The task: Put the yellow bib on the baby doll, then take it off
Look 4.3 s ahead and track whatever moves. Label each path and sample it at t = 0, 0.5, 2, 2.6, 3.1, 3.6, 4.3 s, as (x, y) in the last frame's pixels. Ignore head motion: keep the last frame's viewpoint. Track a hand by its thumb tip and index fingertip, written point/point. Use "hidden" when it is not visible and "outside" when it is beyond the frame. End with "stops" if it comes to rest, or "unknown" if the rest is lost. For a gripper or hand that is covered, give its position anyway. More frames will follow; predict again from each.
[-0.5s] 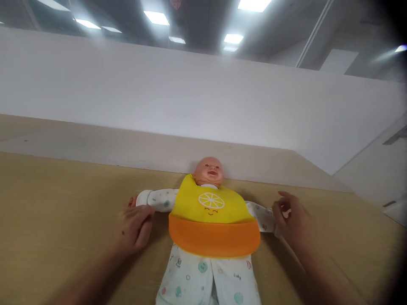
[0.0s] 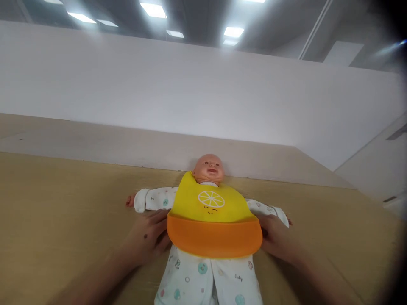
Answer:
baby doll in white pajamas: (211, 231) (209, 229) (202, 214) (201, 213) (200, 213) (201, 217) (201, 217)
yellow bib with orange pocket: (212, 214) (210, 212) (203, 200) (201, 200) (200, 201) (201, 201) (200, 204)
left hand: (171, 228)/(176, 231) (173, 230)/(183, 223) (177, 208)/(181, 202) (172, 215)/(178, 206) (165, 210)/(169, 203) (162, 209)/(165, 211) (161, 207)/(163, 208)

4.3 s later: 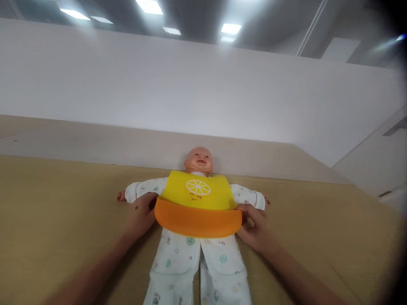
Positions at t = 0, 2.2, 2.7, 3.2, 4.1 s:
right hand: (236, 220)/(235, 216) (266, 189)/(269, 193) (266, 189)/(267, 190) (266, 189)/(268, 187) (210, 170)/(208, 168)

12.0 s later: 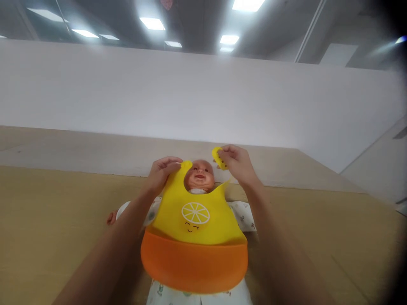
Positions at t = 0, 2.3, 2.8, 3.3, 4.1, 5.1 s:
baby doll in white pajamas: (198, 245) (198, 245) (198, 245) (199, 242) (198, 208) (198, 202)
yellow bib with orange pocket: (195, 233) hidden (344, 240) stops
left hand: (181, 165)/(180, 164) (163, 219)/(163, 224) (164, 221)/(164, 226) (161, 232)/(161, 244) (172, 202)/(177, 205) (165, 198)/(169, 191)

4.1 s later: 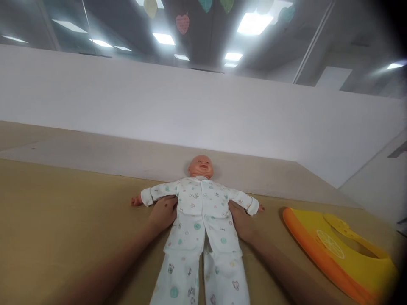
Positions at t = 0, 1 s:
left hand: (178, 204)/(182, 208) (172, 200)/(175, 194)

